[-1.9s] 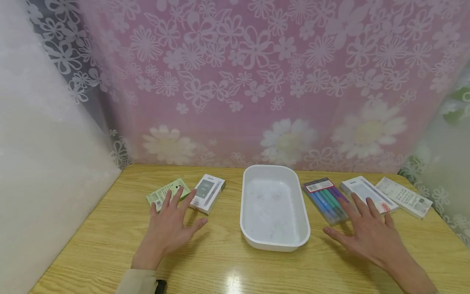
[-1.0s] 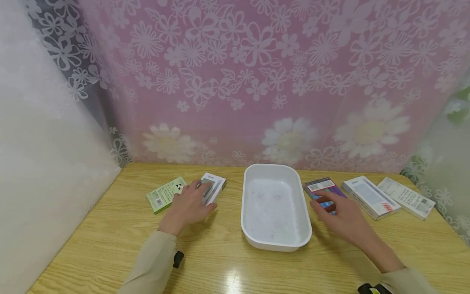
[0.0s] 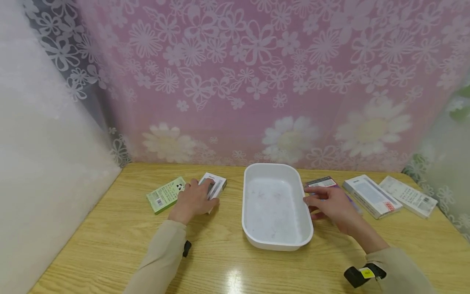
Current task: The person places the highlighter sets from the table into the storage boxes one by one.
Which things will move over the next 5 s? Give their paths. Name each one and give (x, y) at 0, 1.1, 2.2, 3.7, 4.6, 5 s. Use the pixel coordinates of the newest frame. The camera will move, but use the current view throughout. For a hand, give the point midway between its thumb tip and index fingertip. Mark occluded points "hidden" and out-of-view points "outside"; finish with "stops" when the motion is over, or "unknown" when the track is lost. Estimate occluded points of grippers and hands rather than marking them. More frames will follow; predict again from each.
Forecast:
white and gray pen box: (211, 188) (211, 188) (213, 185) (224, 185) (252, 194) (261, 197)
left hand: (221, 190) (222, 192) (221, 189) (231, 189) (257, 202) (265, 205)

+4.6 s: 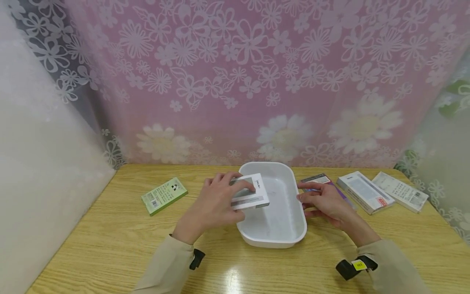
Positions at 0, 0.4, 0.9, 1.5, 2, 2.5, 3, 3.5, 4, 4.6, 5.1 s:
white and gray pen box: (246, 193) (255, 196) (265, 201) (273, 211) (272, 214) (272, 218) (272, 219) (273, 220) (270, 219) stops
left hand: (251, 201) (259, 204) (270, 208) (278, 218) (279, 219) (281, 222) (280, 225) (281, 217) (278, 206) (259, 197) (245, 196)

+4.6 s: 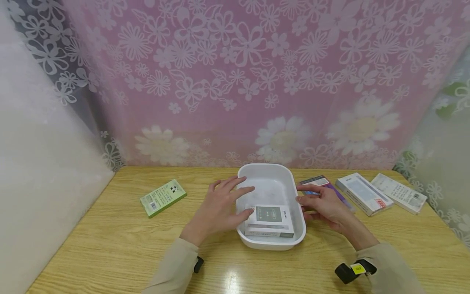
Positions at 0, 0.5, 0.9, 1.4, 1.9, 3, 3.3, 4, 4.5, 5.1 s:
green panda box: (163, 198) (163, 198) (163, 198) (163, 198) (163, 198) (171, 192) (173, 190) (180, 187) (191, 183) (209, 179)
left hand: (257, 198) (244, 197) (228, 193) (205, 189) (193, 188) (186, 193) (189, 194) (194, 192) (201, 188) (216, 187)

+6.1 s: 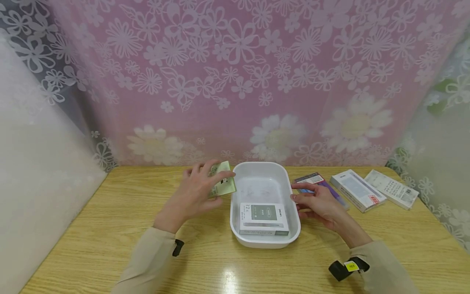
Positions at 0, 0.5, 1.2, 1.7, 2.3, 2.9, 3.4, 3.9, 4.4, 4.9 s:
green panda box: (220, 180) (233, 177) (248, 174) (256, 173) (260, 175) (262, 179) (264, 181) (266, 185) (265, 190) (259, 190)
left hand: (231, 185) (245, 183) (260, 179) (269, 178) (273, 180) (275, 185) (276, 184) (275, 188) (271, 189) (245, 185)

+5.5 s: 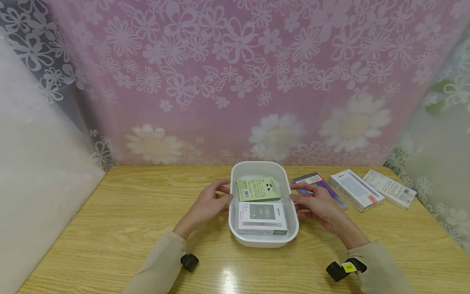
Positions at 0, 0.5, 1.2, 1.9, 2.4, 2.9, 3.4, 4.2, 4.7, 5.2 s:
clear pack of colored highlighters: (314, 183) (314, 183) (314, 183) (314, 183) (312, 192) (312, 191) (311, 192) (316, 189) (315, 186) (303, 186)
right hand: (294, 190) (294, 191) (308, 192) (317, 194) (315, 195) (315, 195) (314, 193) (320, 191) (321, 191) (312, 193)

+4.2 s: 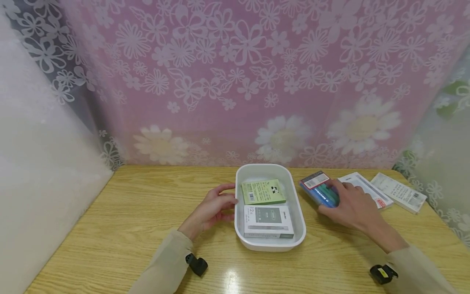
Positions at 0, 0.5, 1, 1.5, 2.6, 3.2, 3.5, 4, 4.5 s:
clear pack of colored highlighters: (323, 191) (323, 189) (311, 188) (300, 192) (278, 207) (267, 213) (265, 217) stops
right hand: (326, 193) (328, 194) (319, 195) (307, 198) (287, 213) (276, 219) (273, 222) (275, 225) (281, 212)

